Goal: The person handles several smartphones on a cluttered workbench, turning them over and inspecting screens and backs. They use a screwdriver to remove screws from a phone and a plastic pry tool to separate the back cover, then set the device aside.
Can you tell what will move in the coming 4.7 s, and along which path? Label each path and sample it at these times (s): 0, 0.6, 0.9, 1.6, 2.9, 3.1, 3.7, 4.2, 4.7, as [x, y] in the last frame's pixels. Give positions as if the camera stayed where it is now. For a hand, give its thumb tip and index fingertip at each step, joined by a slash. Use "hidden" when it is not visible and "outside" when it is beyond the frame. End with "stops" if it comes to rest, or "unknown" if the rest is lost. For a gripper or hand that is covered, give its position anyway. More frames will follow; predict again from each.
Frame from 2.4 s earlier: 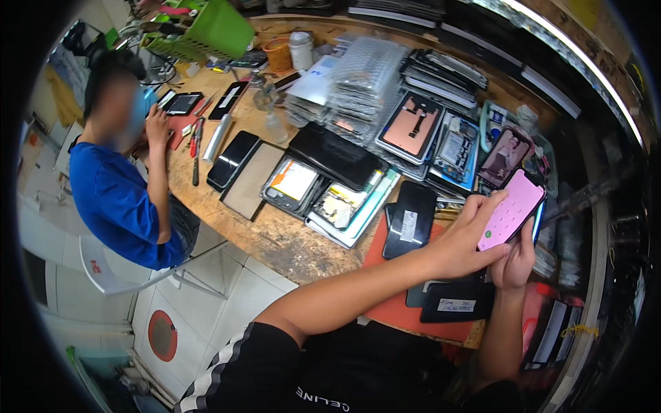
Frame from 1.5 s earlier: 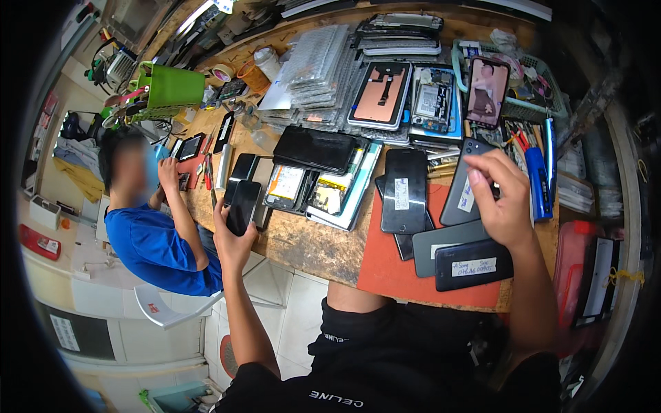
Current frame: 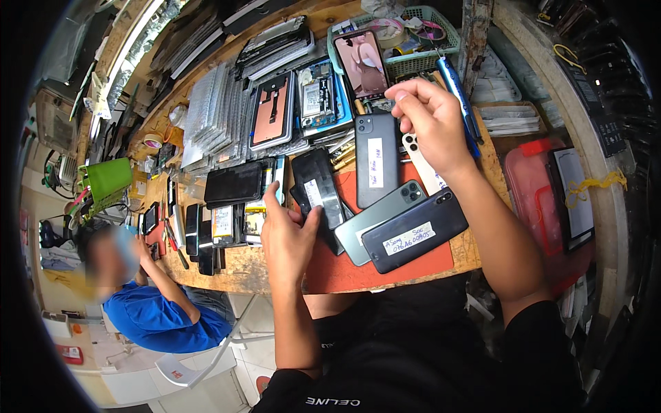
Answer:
glossy black iPhone Plus: [318, 188] [308, 184] [275, 184] [413, 71] [444, 87] [443, 87] [435, 72] [431, 73] [422, 76]
dark gray iPhone X with white label: [414, 231] [414, 231] [414, 231] [413, 233] [208, 232] [194, 240] [204, 236] stops
green iPhone Pro with white label: [374, 219] [374, 219] [374, 219] [374, 219] [374, 219] [374, 219] [374, 219] [374, 219] [387, 224]
left hand: [314, 211]/[276, 185] [321, 214]/[279, 188] [279, 206]/[258, 168] [380, 235]/[360, 202] [209, 259]/[212, 247] [187, 258]/[193, 250] [191, 241]/[187, 238] [393, 254]/[370, 190] [379, 259]/[353, 195]
right hand: [397, 95]/[386, 97] [377, 112]/[367, 114] [337, 158]/[331, 137] [398, 92]/[394, 71] [435, 81]/[425, 59] [434, 83]/[421, 73] [414, 85]/[414, 73] [409, 87]/[412, 68] [399, 93]/[406, 58]

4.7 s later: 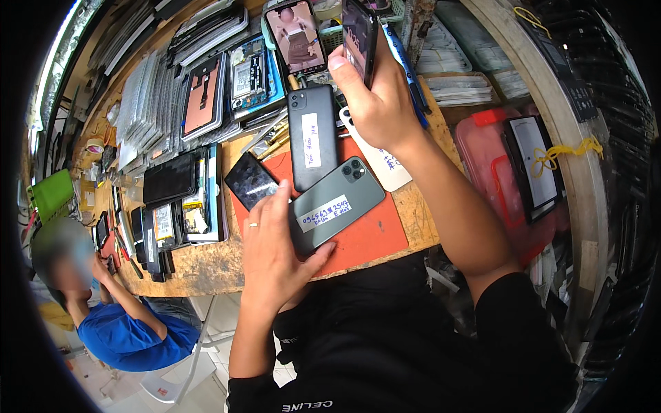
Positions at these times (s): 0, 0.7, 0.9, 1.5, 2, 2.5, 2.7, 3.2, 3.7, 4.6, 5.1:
glossy black iPhone Plus: [359, 41] [330, 59] [280, 140] [292, 182] [295, 175] [305, 158] [289, 179] [276, 178] [302, 202] stops
green iPhone Pro with white label: [330, 206] [213, 211] [198, 188] [217, 145] [211, 148] [148, 167] [151, 164] [165, 159] [186, 149] [249, 133] [250, 136]
white-gold iPhone with blue handwriting: [381, 157] [381, 157] [381, 157] [381, 157] [381, 157] [381, 157] [381, 157] [381, 157] [379, 149] [376, 135] [326, 94]
left hand: [327, 244]/[288, 179] [168, 233]/[212, 170] [143, 195]/[192, 144] [155, 139]/[211, 101] [147, 156]/[197, 111] [110, 196]/[119, 143] [112, 192]/[123, 140] [118, 182]/[141, 129] [137, 161]/[167, 116] [183, 127]/[249, 95] [190, 128]/[247, 100]
right hand: [333, 62]/[342, 24] [318, 83]/[323, 39] [299, 163]/[283, 104] [302, 199]/[283, 147] [295, 201]/[285, 148] [312, 183]/[309, 122] [302, 173]/[291, 131] [289, 203]/[277, 137] [315, 125]/[307, 98] [420, 133]/[412, 130] [375, 94]/[361, 73]

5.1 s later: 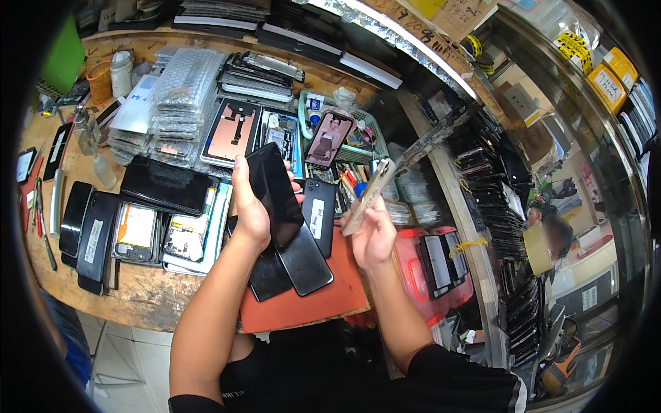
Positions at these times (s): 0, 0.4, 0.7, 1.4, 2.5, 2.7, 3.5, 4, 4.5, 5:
white-gold iPhone with blue handwriting: [369, 196] [352, 170] [360, 180] [362, 183] [359, 183] [360, 183] [357, 174] [354, 175] [352, 175] [364, 194]
left hand: [232, 154]/[286, 165] [226, 160]/[285, 171] [228, 164]/[291, 179] [226, 163]/[284, 175] stops
right hand: [373, 204]/[364, 187] [381, 164]/[330, 155] [380, 175]/[330, 169] [383, 180]/[328, 173] [382, 181]/[325, 174] [374, 186]/[336, 171] [350, 189]/[365, 160] [347, 192]/[363, 161] [348, 192]/[359, 161] [379, 178]/[348, 160]

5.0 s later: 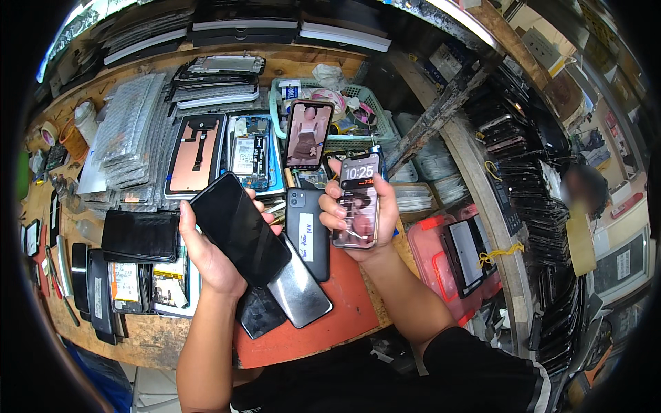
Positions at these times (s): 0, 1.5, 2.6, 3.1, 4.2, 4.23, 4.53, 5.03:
green iPhone Pro with white label: [241, 229] [268, 263] hidden hidden hidden hidden hidden hidden
white-gold iPhone with blue handwriting: [356, 202] [300, 231] [265, 240] [284, 260] [83, 271] [82, 268] [86, 267] [88, 269]
blue-gray phone with white label: [307, 233] hidden [313, 218] [313, 195] hidden hidden hidden hidden
left hand: [176, 200]/[249, 192] [259, 204]/[287, 207] [248, 204]/[264, 201] [295, 209]/[304, 201] [63, 245]/[61, 248] [65, 244]/[61, 248] [70, 241]/[60, 246] [111, 251]/[104, 217]
right hand: [379, 172]/[335, 156] [311, 206]/[292, 203] [321, 191]/[324, 168] [327, 197]/[336, 176] [306, 210]/[301, 206] [306, 209]/[302, 205] [297, 220]/[293, 215] [296, 221]/[293, 217]

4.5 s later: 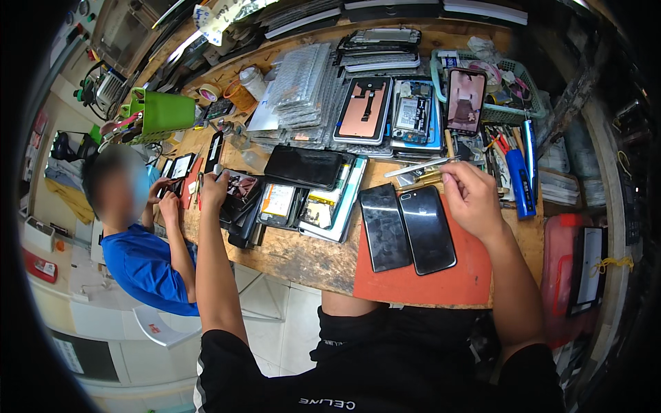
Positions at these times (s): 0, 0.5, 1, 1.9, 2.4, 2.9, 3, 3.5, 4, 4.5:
black Samsung phone with white label: [304, 166] [304, 166] [308, 152] [301, 114] [440, 150] [446, 152] [445, 150] [446, 151] stops
left hand: [227, 171]/[214, 175] [271, 176]/[272, 150] [296, 161]/[302, 147] [278, 115]/[279, 95] [385, 143]/[399, 135] [371, 148]/[402, 150] [362, 147]/[401, 147] [407, 166]/[404, 149] [408, 166]/[404, 150] [416, 172]/[410, 156]
right hand: [448, 177]/[445, 172] [446, 177]/[445, 173] [445, 178]/[443, 172] [437, 184]/[436, 178] [471, 150]/[465, 151] [481, 145]/[475, 150] stops

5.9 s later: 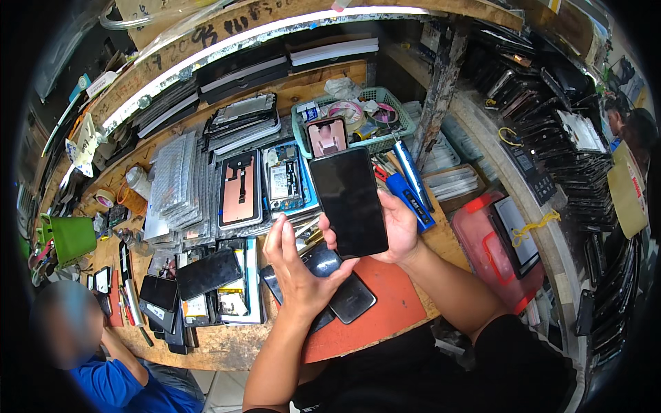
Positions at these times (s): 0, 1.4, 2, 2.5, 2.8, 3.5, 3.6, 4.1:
black Samsung phone with white label: [349, 203] [359, 204] [364, 201] [365, 200] [369, 194] [364, 196] [361, 200] [357, 202]
dark blue Redmi phone with white label: [209, 274] [209, 274] [209, 274] [209, 274] [209, 274] [178, 259] [171, 267] [242, 212]
left hand: [347, 259]/[285, 221] [356, 251]/[328, 217] [360, 257]/[327, 220] [367, 263]/[334, 225] [338, 263]/[317, 213] [187, 292]/[176, 240] [149, 295]/[172, 237] [195, 212]/[247, 182]
right hand: [382, 185]/[330, 197] [387, 185]/[342, 197] [398, 184]/[338, 192] [404, 190]/[336, 210] [405, 178]/[348, 176] [394, 179]/[345, 183] [393, 182]/[343, 186] [386, 185]/[336, 190]

